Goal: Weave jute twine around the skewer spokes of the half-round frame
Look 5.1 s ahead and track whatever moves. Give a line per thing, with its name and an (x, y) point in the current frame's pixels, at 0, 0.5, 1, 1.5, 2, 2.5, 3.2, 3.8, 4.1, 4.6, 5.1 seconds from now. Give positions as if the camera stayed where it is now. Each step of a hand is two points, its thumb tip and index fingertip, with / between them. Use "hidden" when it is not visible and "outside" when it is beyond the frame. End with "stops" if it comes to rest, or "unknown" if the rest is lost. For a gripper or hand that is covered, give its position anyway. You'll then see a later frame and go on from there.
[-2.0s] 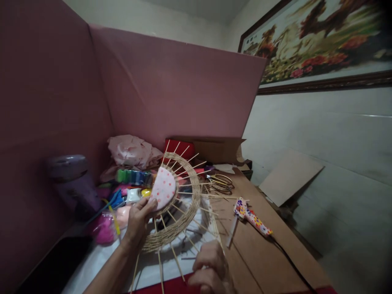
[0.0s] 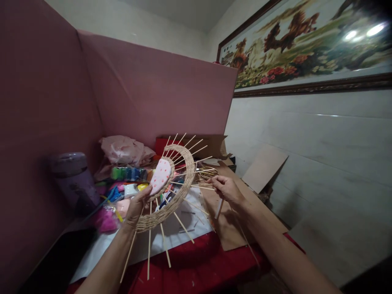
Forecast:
half-round woven skewer frame: (170, 185) (165, 185) (165, 184) (166, 183) (168, 185) (171, 187) (173, 190) (179, 183) (176, 183) stops
jute twine strand: (216, 185) (216, 196) (216, 184) (215, 175) (206, 209) (205, 203) (211, 209) stops
right hand: (210, 178)/(208, 183) (216, 195)/(215, 201) (216, 178)/(213, 183) (218, 177)/(216, 176) (196, 209)/(188, 213) (185, 208)/(183, 214) (186, 209)/(186, 217) (189, 205)/(187, 210) (182, 207)/(183, 214) (182, 210)/(181, 215) (184, 211)/(178, 215)

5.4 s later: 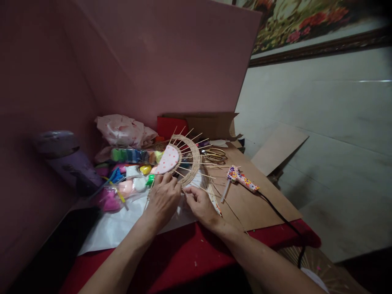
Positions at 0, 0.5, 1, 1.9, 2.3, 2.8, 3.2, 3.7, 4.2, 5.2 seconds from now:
jute twine strand: (219, 193) (219, 193) (219, 192) (218, 193) (218, 193) (219, 196) (220, 196) (224, 202) stops
right hand: (186, 194)/(181, 197) (185, 193)/(181, 196) (187, 192)/(182, 192) (190, 189)/(184, 190) (190, 190)/(184, 191) (189, 203)/(185, 206) (194, 197)/(196, 199) (195, 197)/(194, 201) stops

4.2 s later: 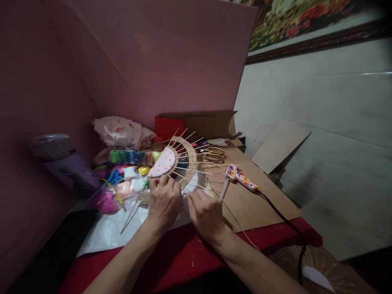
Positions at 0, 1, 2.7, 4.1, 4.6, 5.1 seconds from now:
floral hot glue gun: (240, 177) (240, 177) (273, 157) (197, 185) stops
right hand: (191, 197)/(190, 202) (190, 197)/(190, 202) (263, 164)/(268, 160) (195, 193)/(203, 200) stops

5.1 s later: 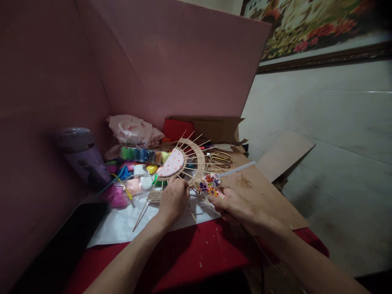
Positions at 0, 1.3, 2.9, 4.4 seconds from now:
floral hot glue gun: (210, 186) (221, 186) (251, 180) (251, 180)
right hand: (207, 194)/(213, 201) (219, 195)/(222, 202) unknown

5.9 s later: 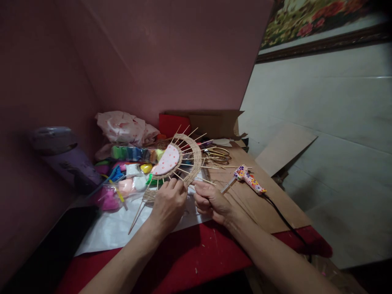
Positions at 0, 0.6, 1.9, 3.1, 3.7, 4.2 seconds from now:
left hand: (186, 193)/(187, 189) (182, 188)/(188, 179) (181, 184)/(188, 181) (174, 186)/(184, 171) (185, 181)/(184, 172) (185, 181)/(184, 172)
right hand: (194, 188)/(192, 187) (193, 188)/(188, 185) (193, 188)/(197, 192) (193, 188)/(196, 190) (192, 189)/(196, 194) (192, 190)/(195, 194)

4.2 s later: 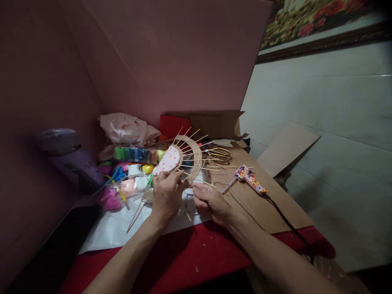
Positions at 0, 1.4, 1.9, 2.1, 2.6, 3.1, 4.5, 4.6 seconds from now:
half-round woven skewer frame: (178, 169) (177, 169) (177, 169) (177, 169) (177, 169) (177, 168) (174, 176) (174, 175)
left hand: (186, 181)/(185, 172) (182, 186)/(189, 177) (182, 184)/(187, 176) (183, 184)/(188, 177) (183, 184)/(188, 177) (177, 173)/(178, 179) (146, 164)/(148, 173) (146, 165)/(148, 171)
right hand: (192, 190)/(195, 194) (193, 189)/(194, 192) (192, 190)/(195, 193) (193, 189)/(195, 193) (194, 189)/(197, 192) (192, 188)/(199, 195) (174, 204)/(171, 204) (174, 202)/(170, 203)

